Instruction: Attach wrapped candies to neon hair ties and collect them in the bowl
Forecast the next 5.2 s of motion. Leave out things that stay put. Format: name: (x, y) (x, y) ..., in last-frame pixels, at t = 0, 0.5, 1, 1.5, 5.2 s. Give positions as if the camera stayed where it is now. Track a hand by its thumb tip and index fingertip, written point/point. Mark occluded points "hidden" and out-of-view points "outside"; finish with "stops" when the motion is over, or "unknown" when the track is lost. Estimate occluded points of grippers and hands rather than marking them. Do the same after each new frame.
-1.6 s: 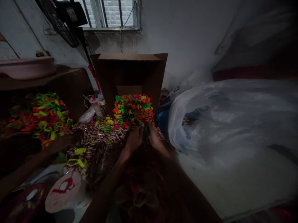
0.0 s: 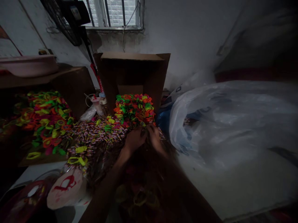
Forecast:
right hand: (147, 126)/(146, 128) (147, 126)/(146, 129) (147, 126)/(146, 128) (147, 126)/(145, 129) (134, 137)/(134, 128)

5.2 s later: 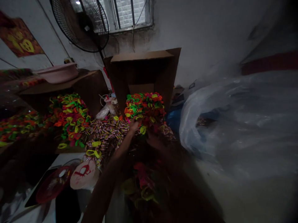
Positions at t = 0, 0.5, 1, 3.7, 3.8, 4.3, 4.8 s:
yellow hair tie: hidden (144, 128) (150, 130) hidden hidden hidden hidden
right hand: (142, 136)/(142, 127) (150, 126)/(149, 123) (151, 127)/(151, 126) (150, 126)/(148, 125) (150, 126)/(148, 125) (148, 126)/(146, 123) (151, 124)/(147, 125)

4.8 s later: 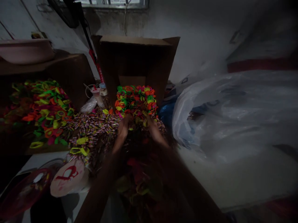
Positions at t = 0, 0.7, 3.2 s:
left hand: (131, 117)/(134, 121) (130, 128)/(131, 127) (145, 123)/(146, 123)
right hand: (146, 117)/(141, 117) (137, 136)/(135, 131) (148, 117)/(143, 116)

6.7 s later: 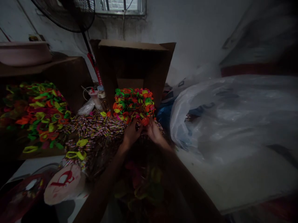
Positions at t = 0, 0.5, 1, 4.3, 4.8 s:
left hand: (142, 125)/(141, 122) (140, 123)/(141, 124) (142, 125)/(143, 125) (137, 122)/(138, 122) (146, 128)/(147, 126)

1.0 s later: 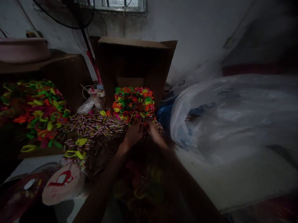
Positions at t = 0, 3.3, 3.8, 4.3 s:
left hand: (142, 125)/(143, 125) (137, 122)/(138, 121) (146, 127)/(147, 125) (146, 127)/(145, 126)

